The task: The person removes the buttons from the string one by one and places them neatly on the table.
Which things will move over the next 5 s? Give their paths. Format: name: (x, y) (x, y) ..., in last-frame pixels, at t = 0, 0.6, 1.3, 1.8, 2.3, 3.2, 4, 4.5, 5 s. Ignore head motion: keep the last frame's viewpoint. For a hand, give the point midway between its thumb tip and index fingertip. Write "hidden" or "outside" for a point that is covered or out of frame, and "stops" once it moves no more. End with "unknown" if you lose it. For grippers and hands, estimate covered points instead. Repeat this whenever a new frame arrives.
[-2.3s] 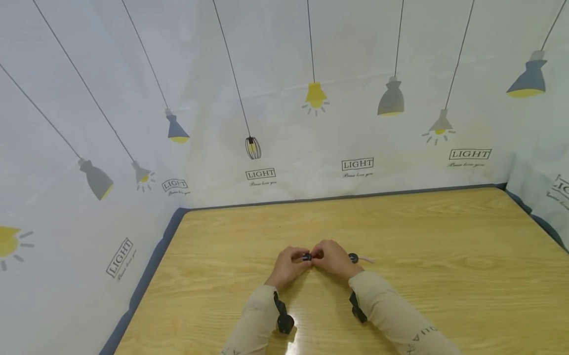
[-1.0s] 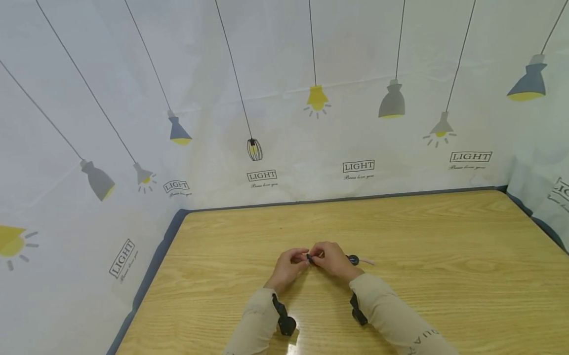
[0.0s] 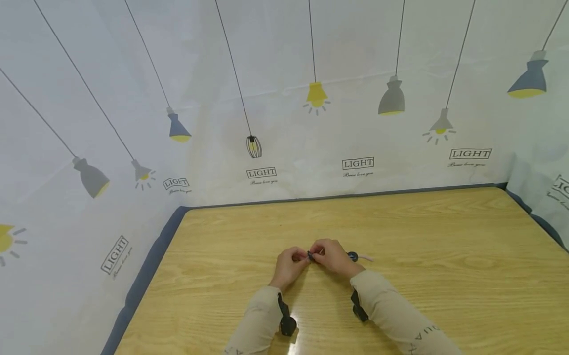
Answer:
black button: (310, 255) (312, 256) (315, 252) (317, 251) (315, 249) (320, 250) (320, 251) (314, 250) (298, 244)
thin pale string: (365, 258) (365, 258) (366, 258) (366, 258) (363, 256) (370, 259) (370, 259) (320, 249) (319, 252)
left hand: (308, 254) (310, 253) (313, 249) (314, 248) (313, 245) (318, 245) (321, 247) (315, 247) (301, 242)
right hand: (311, 251) (312, 252) (315, 249) (316, 247) (315, 245) (320, 247) stops

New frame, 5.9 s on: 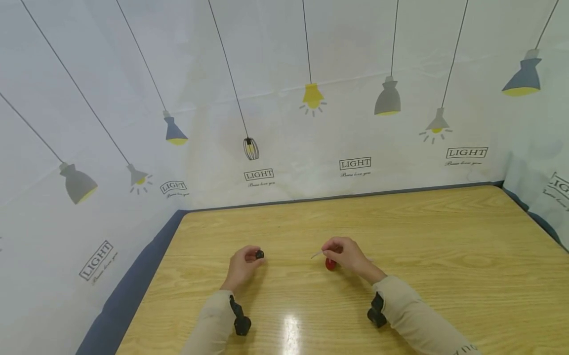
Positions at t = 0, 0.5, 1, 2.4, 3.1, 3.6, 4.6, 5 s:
left hand: (264, 250) (260, 254) (260, 254) (317, 250) (319, 247) (317, 247) (320, 255) (320, 255)

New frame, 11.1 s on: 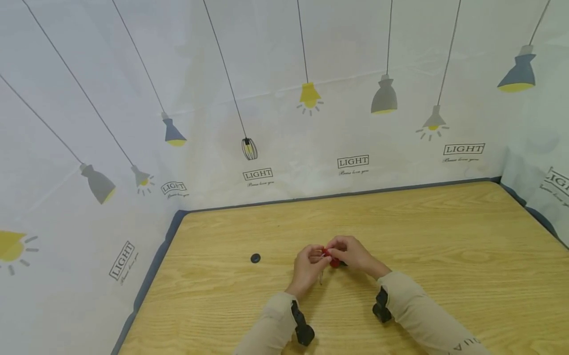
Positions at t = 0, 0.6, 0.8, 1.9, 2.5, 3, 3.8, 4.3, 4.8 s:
red button: (325, 251) (324, 252) (323, 252) (302, 252) (279, 253) (268, 255) stops
thin pale string: (322, 268) (321, 269) (320, 269) (318, 254) (325, 260) stops
left hand: (326, 248) (325, 248) (324, 248) (304, 249) (283, 248) (272, 251) (269, 252) (268, 252) (276, 246)

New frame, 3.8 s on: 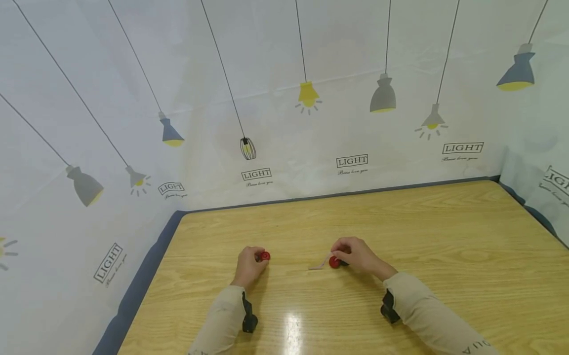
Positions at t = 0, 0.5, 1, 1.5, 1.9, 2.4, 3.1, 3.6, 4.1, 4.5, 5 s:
left hand: (268, 253) (267, 252) (275, 247) (312, 250) (326, 250) (326, 249) (323, 248) (317, 252) (326, 253) stops

